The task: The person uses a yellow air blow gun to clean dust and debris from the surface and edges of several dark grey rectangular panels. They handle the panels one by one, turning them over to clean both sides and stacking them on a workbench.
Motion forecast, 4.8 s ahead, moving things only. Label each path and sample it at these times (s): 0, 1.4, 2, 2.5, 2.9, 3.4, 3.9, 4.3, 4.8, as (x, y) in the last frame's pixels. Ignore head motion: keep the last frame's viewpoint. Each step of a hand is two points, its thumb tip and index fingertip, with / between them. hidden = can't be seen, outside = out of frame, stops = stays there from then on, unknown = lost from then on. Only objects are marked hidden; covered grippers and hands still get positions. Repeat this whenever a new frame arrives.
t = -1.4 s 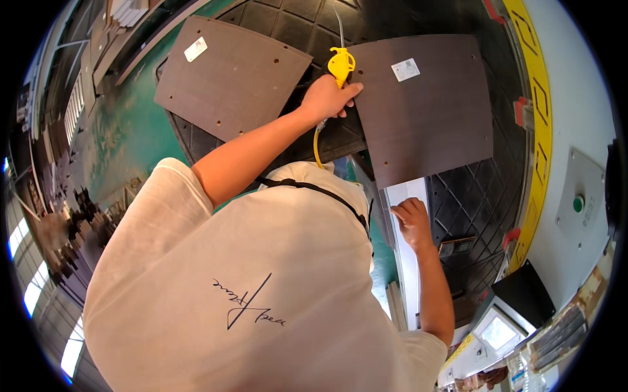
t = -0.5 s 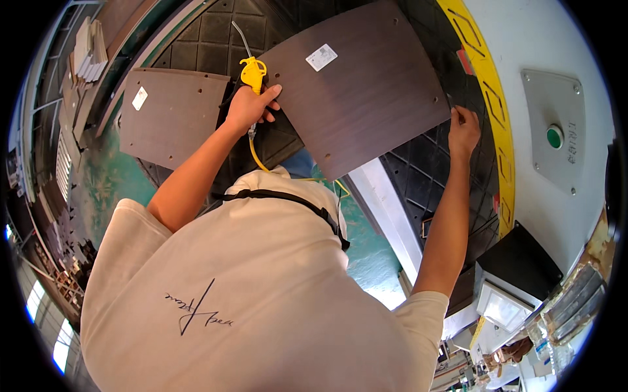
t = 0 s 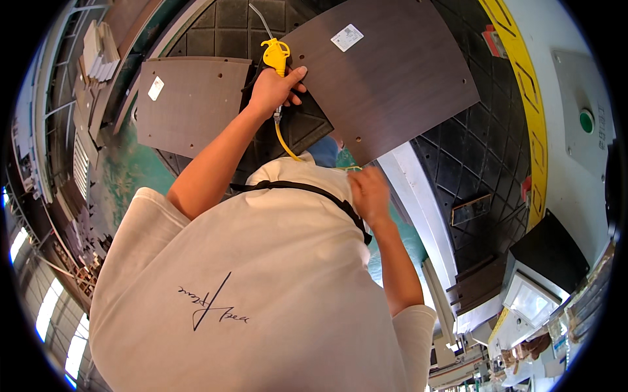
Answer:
yellow air blow gun: (277, 59) (272, 65) (267, 58) (309, 118) (347, 151) (377, 212) (375, 222) (374, 208) (377, 193)
dark grey panel with white label: (385, 76) (379, 67) (380, 65) (399, 79) (399, 79) (395, 76) (395, 77) (394, 84) (397, 97)
small metal scraper blade: hidden outside (452, 137) hidden hidden hidden hidden hidden hidden
left hand: (305, 70)/(299, 82) (302, 75)/(295, 87) (293, 69)/(290, 76) (328, 142)/(329, 140) (345, 177)/(338, 181) (333, 127)/(365, 100) (332, 119)/(372, 116) (331, 124)/(371, 120) (333, 136)/(374, 131)
right hand: (355, 177)/(354, 174) outside (453, 130)/(456, 131) unknown

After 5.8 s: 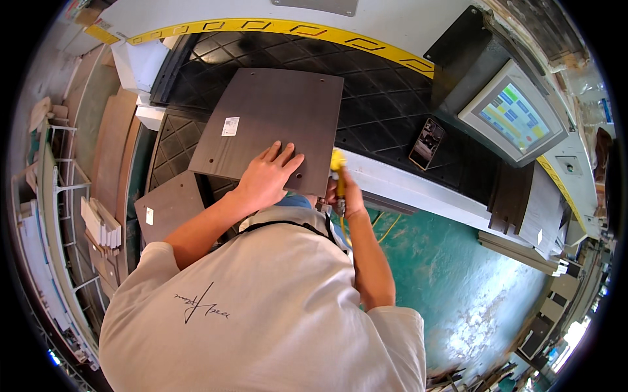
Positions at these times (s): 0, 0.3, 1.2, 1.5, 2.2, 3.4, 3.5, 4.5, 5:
yellow air blow gun: (338, 164) (340, 188) (347, 150) (331, 133) (321, 136) (350, 234) (349, 232) (287, 104) (289, 108)
dark grey panel with white label: (274, 128) (271, 129) (276, 60) (275, 57) (274, 55) (273, 128) stops
left hand: (281, 184)/(298, 155) (285, 180)/(300, 149) (317, 37)/(299, 30) (314, 28)/(297, 20) (318, 16)/(301, 18) (275, 192)/(272, 153) (271, 192)/(266, 151) (244, 175)/(214, 151) unknown
right hand: (339, 170)/(327, 182) (350, 189)/(334, 208) (328, 157)/(322, 158) (327, 143)/(322, 143) (316, 153)/(313, 148) (351, 245)/(359, 236) (348, 243)/(358, 232) (284, 114)/(299, 114) (288, 116)/(300, 118)

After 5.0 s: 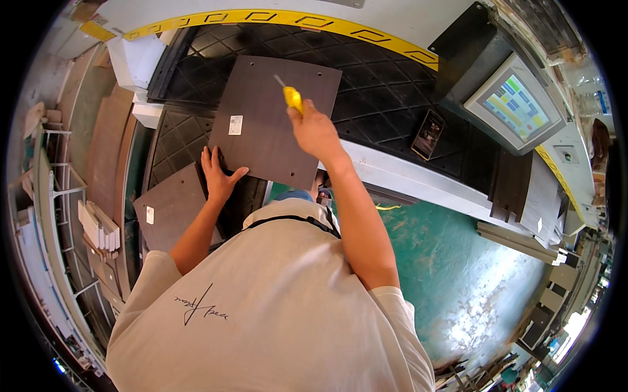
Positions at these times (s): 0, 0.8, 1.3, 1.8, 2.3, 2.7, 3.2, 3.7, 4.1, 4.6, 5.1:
yellow air blow gun: (293, 99) (305, 179) (323, 204) (345, 107) (292, 86) (274, 150) (343, 184) (340, 158) (330, 158) (316, 94) (330, 74)
dark grey panel with white label: (276, 118) (276, 117) (276, 119) (272, 119) (273, 110) (268, 98) (271, 96) (266, 65) (267, 58) stops
right hand: (293, 108)/(305, 109) (309, 190)/(313, 184) (329, 213)/(334, 203) (340, 115)/(352, 116) (289, 94)/(300, 94) (274, 158)/(284, 153) (343, 192)/(339, 191) (331, 181)/(326, 157) (332, 185)/(316, 160) (293, 142)/(300, 99) (296, 120)/(308, 76)

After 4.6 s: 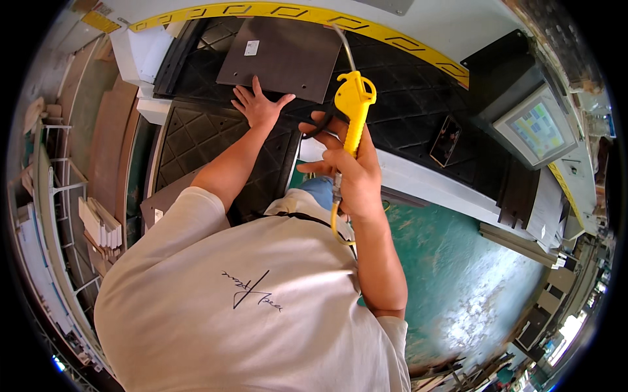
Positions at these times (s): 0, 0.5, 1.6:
yellow air blow gun: (354, 103) (375, 85) (349, 173)
right hand: (330, 153)/(335, 106) (339, 132)/(349, 84) (343, 192)/(339, 182)

